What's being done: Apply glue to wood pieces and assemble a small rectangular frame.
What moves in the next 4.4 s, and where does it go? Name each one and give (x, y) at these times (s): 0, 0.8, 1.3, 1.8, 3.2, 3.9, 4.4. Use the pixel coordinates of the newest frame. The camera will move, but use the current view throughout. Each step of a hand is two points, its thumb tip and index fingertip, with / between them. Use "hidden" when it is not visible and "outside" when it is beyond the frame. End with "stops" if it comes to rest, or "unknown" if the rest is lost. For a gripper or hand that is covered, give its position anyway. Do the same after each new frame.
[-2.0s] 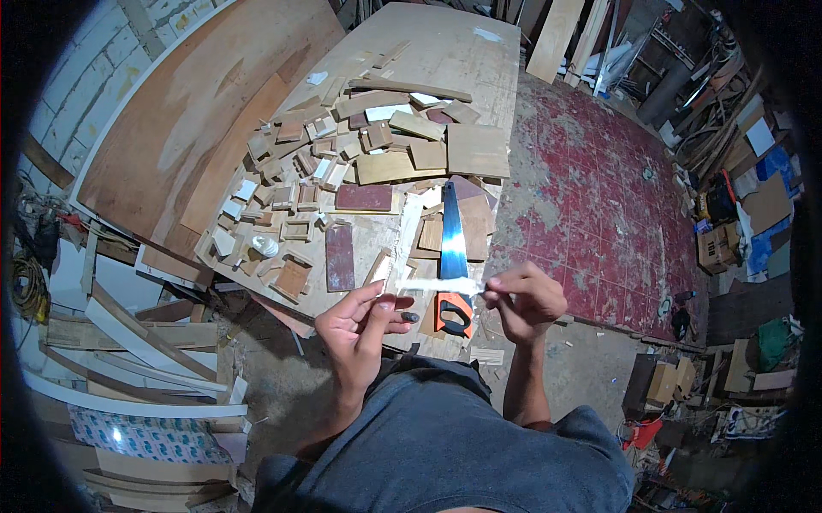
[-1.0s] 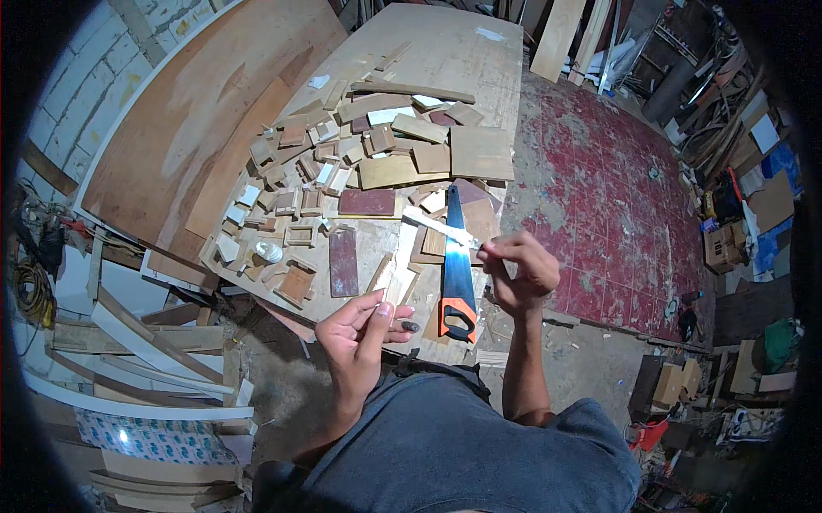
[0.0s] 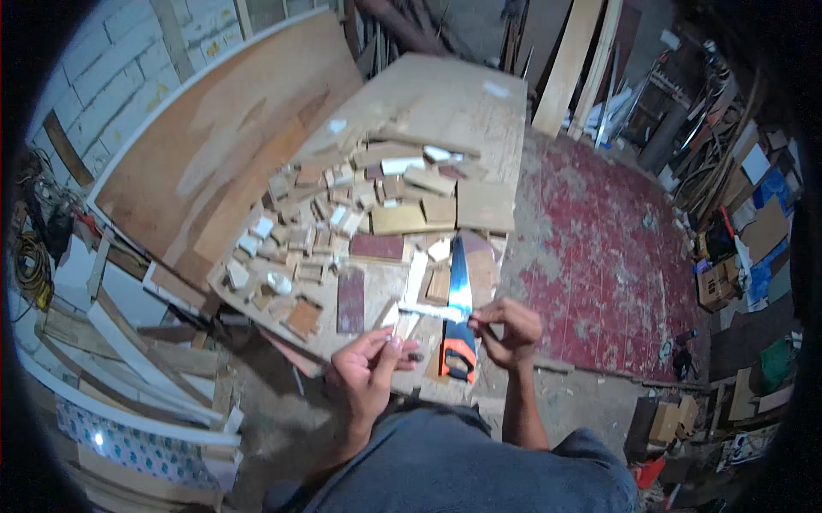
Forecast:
thin wood strip: (412, 290) (607, 462) (443, 339) (336, 311) (361, 305) (369, 304) (347, 303)
glue-coated applicator stick: (439, 312) (579, 315) (545, 337) (382, 340) (399, 312) (411, 292) (389, 279)
left hand: (396, 339)/(398, 330) (517, 496)/(540, 481) (409, 387)/(409, 352) (317, 358)/(324, 348) (348, 355)/(350, 346) (352, 350)/(356, 340) (330, 346)/(334, 335)
right hand: (471, 319)/(480, 317) (591, 339)/(592, 333) (561, 357)/(563, 358) (419, 347)/(418, 347) (438, 321)/(438, 320) (450, 308)/(452, 307) (426, 292)/(427, 289)

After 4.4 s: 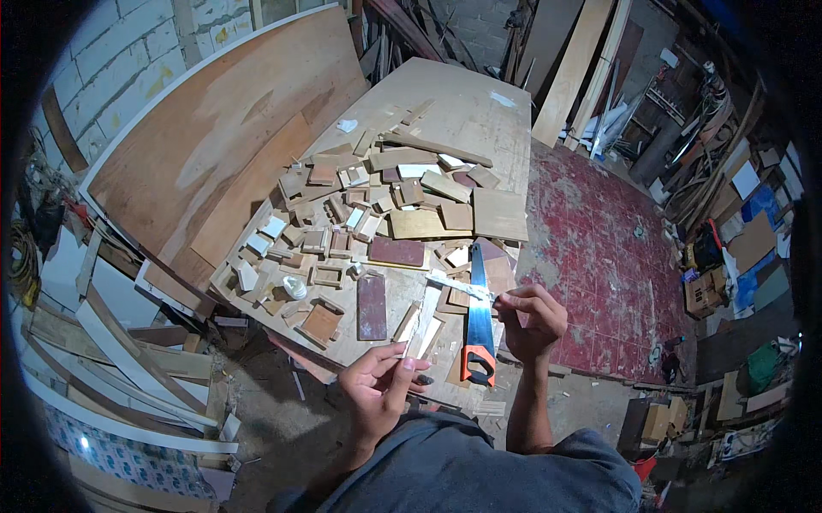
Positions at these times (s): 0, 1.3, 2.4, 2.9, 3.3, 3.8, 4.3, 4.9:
thin wood strip: (425, 313) (419, 292) (270, 384) (269, 400) (279, 386) (294, 333) (368, 295) (432, 289)
glue-coated applicator stick: (464, 287) (454, 292) (300, 278) (303, 280) (314, 269) (343, 297) (407, 309) (466, 295)
left hand: (409, 358)/(408, 346) (405, 342)/(404, 330) (279, 410)/(279, 407) (278, 422)/(278, 421) (284, 413)/(285, 409) (296, 373)/(297, 364) (365, 341)/(364, 335) (418, 339)/(414, 334)
right hand: (499, 300)/(504, 298) (485, 309)/(491, 305) (303, 275)/(305, 275) (305, 273)/(307, 274) (316, 261)/(321, 262) (372, 286)/(374, 287) (444, 322)/(446, 317) (501, 311)/(507, 306)

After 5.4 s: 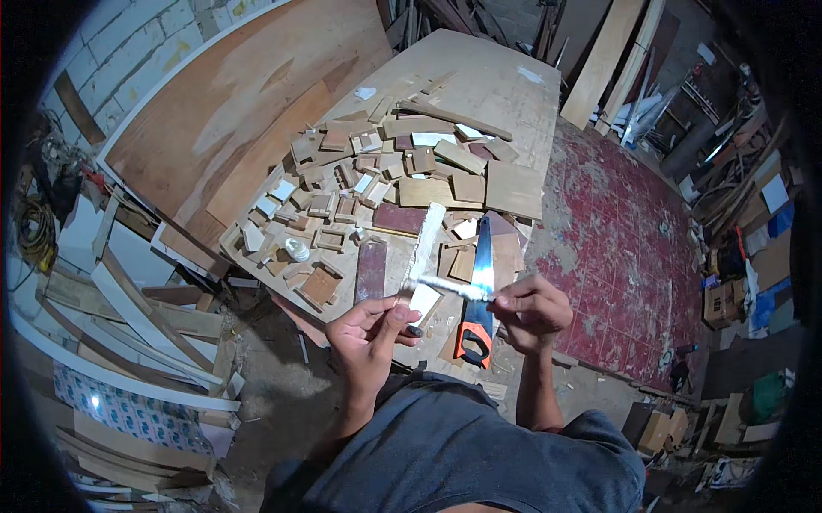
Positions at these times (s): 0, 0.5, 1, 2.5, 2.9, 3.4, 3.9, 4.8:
thin wood strip: (423, 251) (431, 279) (445, 280) (483, 266) (478, 269) (470, 283) (443, 290) (353, 269)
glue-coated applicator stick: (456, 287) (483, 252) (474, 311) (494, 283) (495, 285) (495, 294) (474, 287) (389, 296)
left hand: (400, 307)/(401, 303) (407, 329)/(405, 322) (420, 335)/(418, 329) (462, 316)/(458, 308) (458, 321)/(454, 313) (450, 338)/(447, 330) (418, 341)/(416, 331) (319, 295)/(327, 289)
right hand: (489, 306)/(501, 300) (512, 274)/(522, 271) (509, 327)/(520, 326) (527, 301)/(534, 296) (528, 305)/(536, 300) (527, 317)/(534, 312) (507, 311)/(513, 309) (429, 310)/(431, 304)

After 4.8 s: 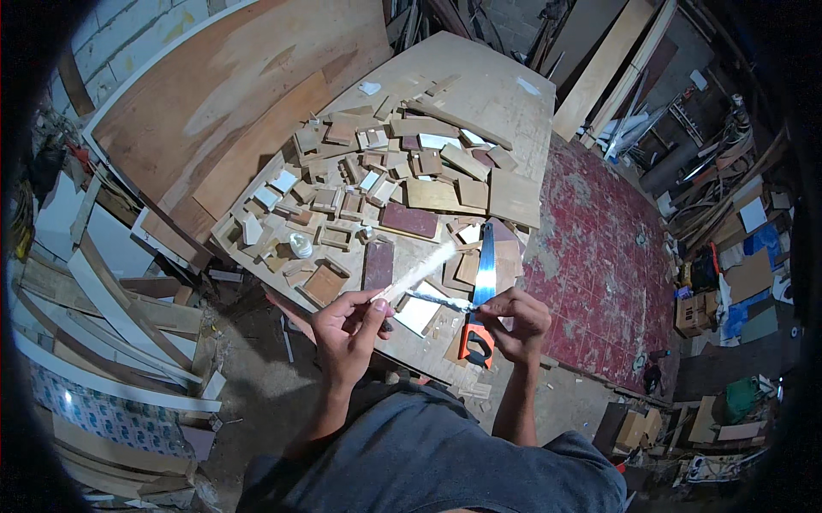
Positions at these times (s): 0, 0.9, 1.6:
thin wood strip: (416, 274) (499, 328) (510, 336)
glue-coated applicator stick: (443, 301) (511, 271) (490, 278)
left hand: (380, 301)/(383, 295) (469, 298)/(466, 305) (501, 308)/(496, 312)
right hand: (482, 315)/(487, 310) (543, 273)/(526, 278) (510, 284)/(489, 299)

